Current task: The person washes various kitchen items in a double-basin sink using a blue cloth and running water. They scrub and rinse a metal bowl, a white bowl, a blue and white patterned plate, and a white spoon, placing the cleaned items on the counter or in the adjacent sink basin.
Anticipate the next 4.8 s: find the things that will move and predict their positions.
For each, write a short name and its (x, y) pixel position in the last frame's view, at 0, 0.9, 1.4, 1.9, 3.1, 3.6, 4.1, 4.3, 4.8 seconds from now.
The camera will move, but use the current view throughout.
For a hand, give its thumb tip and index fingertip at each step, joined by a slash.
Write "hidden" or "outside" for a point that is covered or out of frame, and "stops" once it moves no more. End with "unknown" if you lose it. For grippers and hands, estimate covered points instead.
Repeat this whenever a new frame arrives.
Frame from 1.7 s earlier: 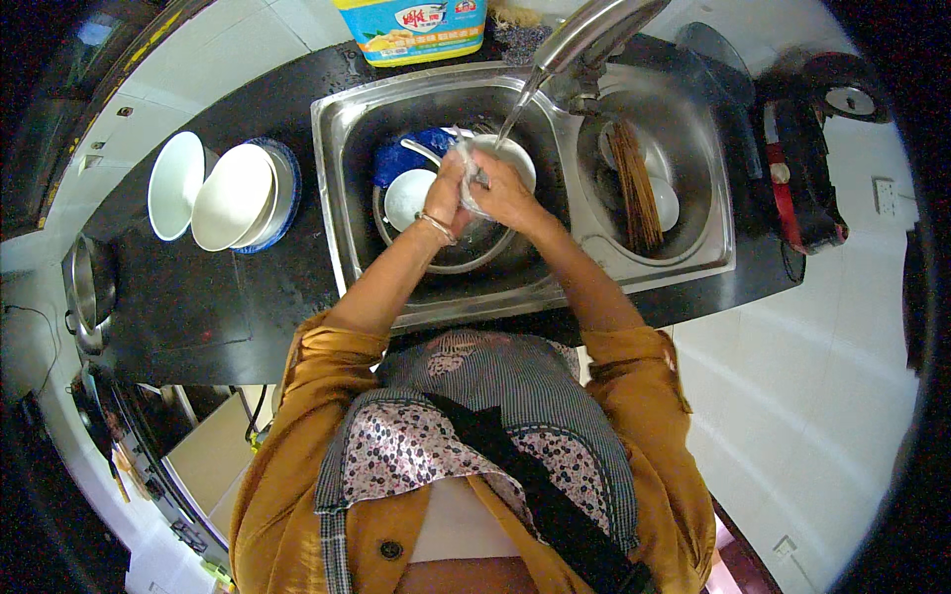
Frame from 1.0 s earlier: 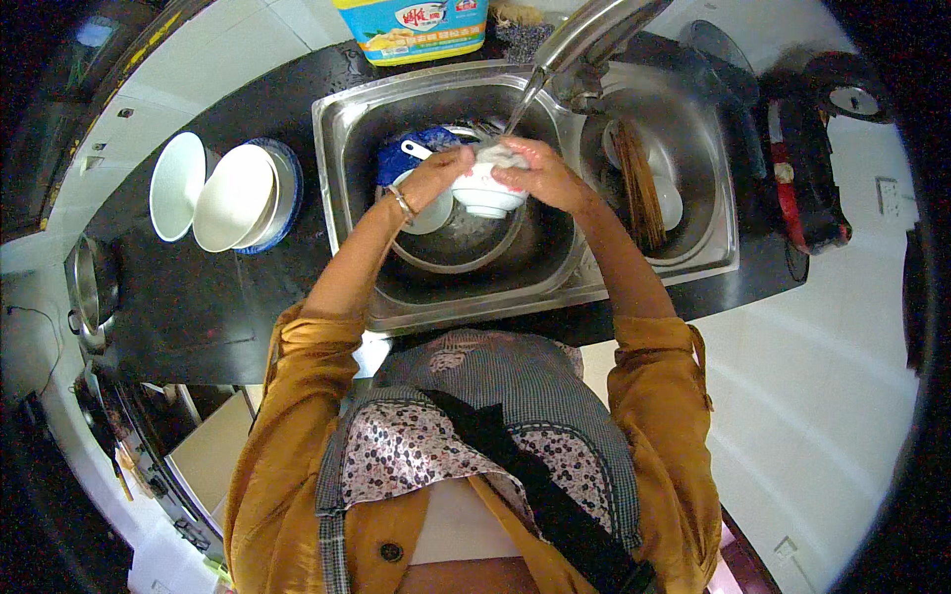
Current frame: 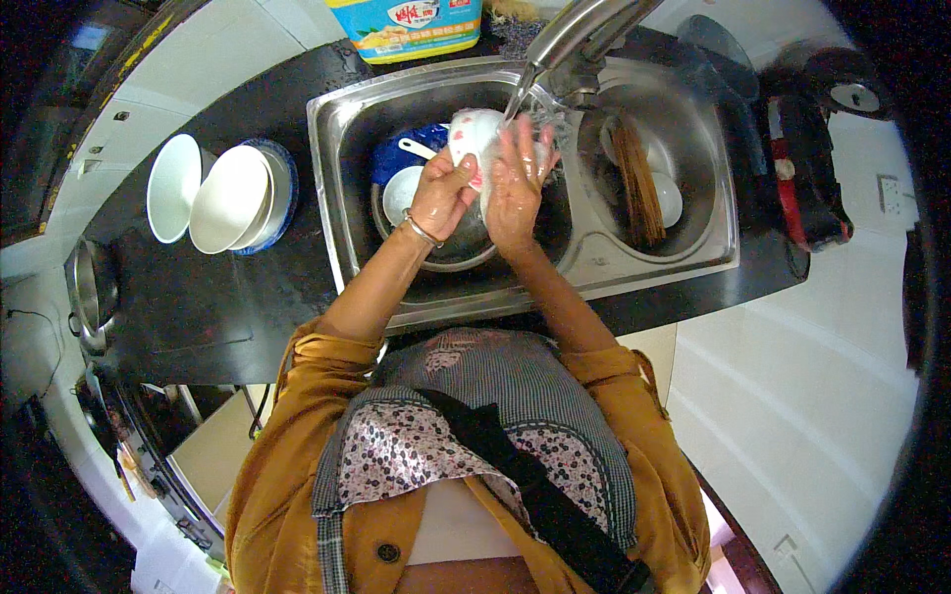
white bowl with pink flowers: (475, 144) (468, 164) (495, 167) (350, 248) (248, 301) stops
white bowl with orange floral band: hidden hidden hidden hidden (465, 168) (494, 158) (483, 163) (476, 180) (496, 132)
small white dishcloth: (489, 181) hidden hidden (463, 206) (513, 208) (497, 195) (486, 186) stops
left hand: (471, 165)/(482, 150) (469, 181)/(476, 162) (497, 206)/(500, 197) (362, 287)/(356, 267) (252, 227)/(239, 223) (468, 170)/(473, 154) (452, 151)/(460, 152) (444, 156)/(459, 155) (471, 133)/(455, 109)
right hand: (499, 159)/(509, 126) (498, 169)/(507, 134) (503, 119)/(467, 136) (477, 203)/(463, 192) (491, 176)/(489, 169) (518, 198)/(510, 187) (463, 203)/(465, 184) (489, 222)/(476, 203) (479, 171)/(475, 162)

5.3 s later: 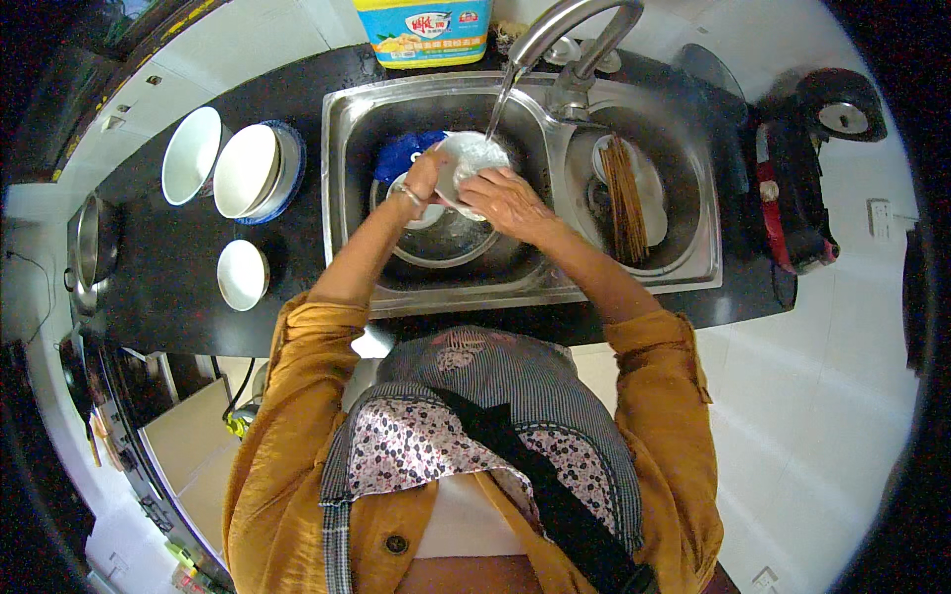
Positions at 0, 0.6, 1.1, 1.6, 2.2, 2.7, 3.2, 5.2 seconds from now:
white bowl with orange floral band: (473, 169) (472, 171) (457, 175) (467, 171) (475, 159) (478, 163) (446, 164) (234, 278)
white bowl with orange floral band: (412, 203) (412, 203) (412, 203) (412, 203) (412, 203) (412, 203) hidden (473, 170)
small white dishcloth: (468, 181) (473, 194) (501, 159) (496, 150) (485, 144) (517, 194) (466, 189) hidden
left hand: (452, 156)/(461, 147) (453, 150)/(466, 156) (438, 176)/(440, 142) (446, 177)/(428, 124) (458, 158)/(470, 108) (459, 167)/(466, 162) (428, 176)/(435, 139) (457, 165)/(465, 157)
right hand: (472, 206)/(465, 192) (475, 191)/(465, 181) (501, 153)/(495, 138) (481, 158)/(476, 138) (493, 148)/(482, 128) (497, 172)/(494, 167) (457, 178)/(459, 157) (488, 204)/(476, 192)

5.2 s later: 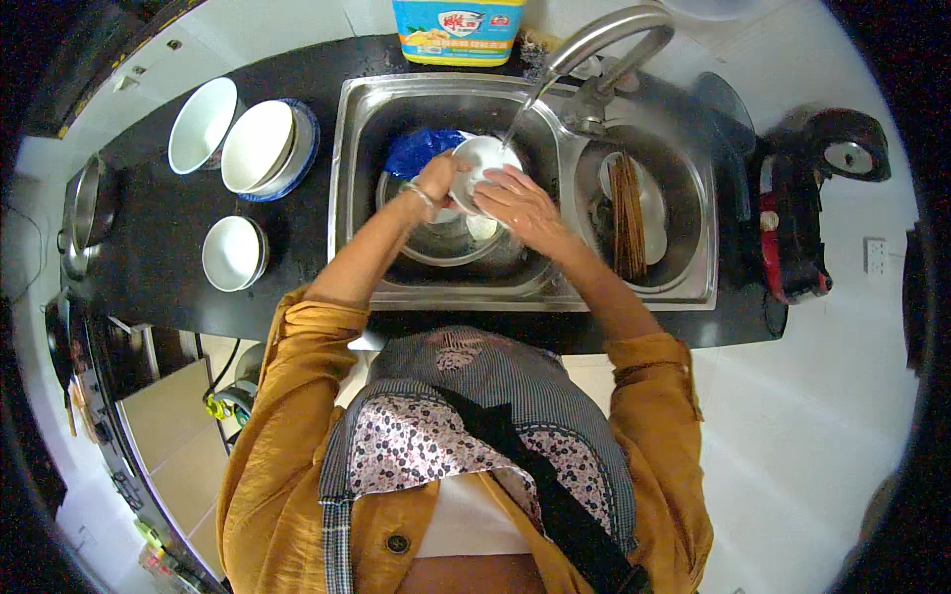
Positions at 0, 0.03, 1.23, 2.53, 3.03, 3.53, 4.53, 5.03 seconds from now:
white bowl with orange floral band: (484, 172) (479, 177) (481, 184) (486, 169) (488, 159) (330, 180) (228, 252) (228, 252)
white bowl with red and green pattern: hidden hidden (435, 185) (435, 185) (435, 185) (422, 190) (487, 163) (485, 149)
small white dishcloth: hidden hidden hidden (513, 161) (487, 204) (427, 210) (516, 197) (498, 185)
left hand: (469, 166)/(477, 159) (469, 165)/(478, 158) (472, 165)/(481, 165) (463, 169)/(469, 120) (468, 167)/(463, 122) (309, 194)/(287, 158) (205, 250)/(183, 244) (491, 155)/(466, 139)
right hand: (496, 206)/(486, 194) (498, 204)/(488, 191) (492, 179)/(486, 172) (498, 164)/(495, 150) (486, 172)/(484, 164) (427, 216)/(422, 194) (525, 164)/(511, 159) (486, 182)/(486, 167)

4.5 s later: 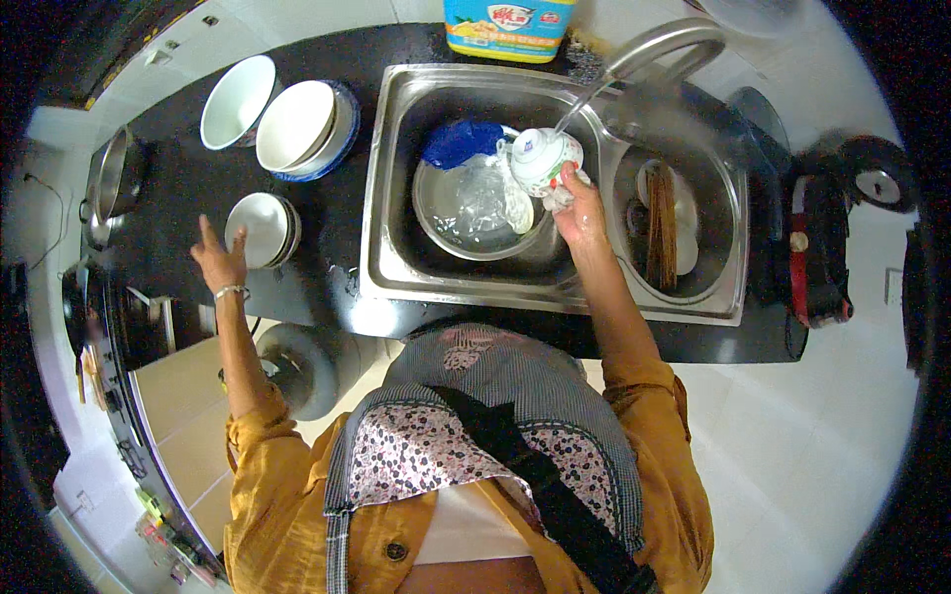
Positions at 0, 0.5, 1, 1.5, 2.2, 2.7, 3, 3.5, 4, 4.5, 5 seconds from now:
white bowl with red and green pattern: (544, 160) (539, 143) (548, 149) (542, 152) (518, 164) (529, 153) (533, 158) (547, 150) (535, 148) (296, 166) (254, 228)
small white dishcloth: (557, 196) (541, 183) (519, 200) (520, 194) (521, 187) (557, 144) (517, 190) (543, 176) (545, 159) (518, 199) (508, 197)
left hand: (236, 225)/(214, 218) (536, 152)/(510, 134) (508, 138)/(509, 126) (509, 142)/(516, 135) (496, 157)/(504, 151) (494, 160)/(499, 116) (507, 179)/(504, 132) (512, 156)/(513, 103) (516, 144)/(523, 104) (268, 189)/(253, 157) (241, 248)/(229, 238)
right hand: (568, 164)/(554, 157) (529, 179)/(530, 163) (527, 193)/(518, 177) (536, 193)/(527, 182) (518, 191)/(515, 178) (536, 147)/(534, 136) (529, 171)/(528, 163) (542, 159)/(539, 151) (534, 159)/(535, 143) (509, 210)/(519, 189) (503, 205)/(507, 184)

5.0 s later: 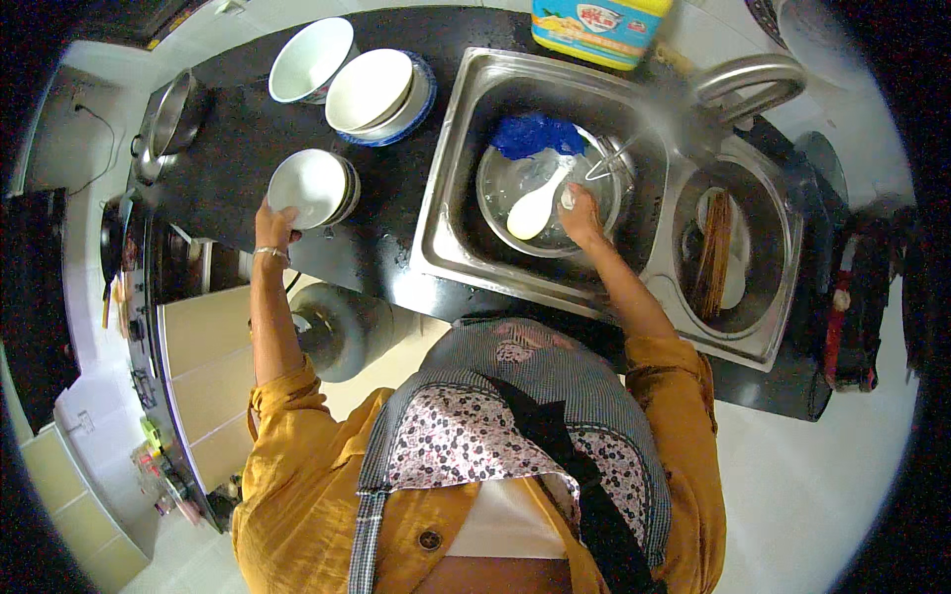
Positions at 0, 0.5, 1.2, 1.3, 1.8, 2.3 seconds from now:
white plastic rice spoon: (536, 203) (534, 201) (590, 154) (597, 176) (619, 166) (601, 171)
small white dishcloth: (568, 198) (549, 220) hidden hidden hidden hidden
left hand: (292, 207)/(281, 195) (299, 177)/(271, 165) (565, 189)/(567, 198) (586, 194)/(589, 203) (584, 200)/(586, 208) (577, 191)/(577, 206)
right hand: (561, 205)/(568, 184) (532, 204)/(540, 200) (581, 175)/(591, 149) (599, 168)/(601, 144) (587, 156)/(584, 139) (642, 134)/(634, 142)

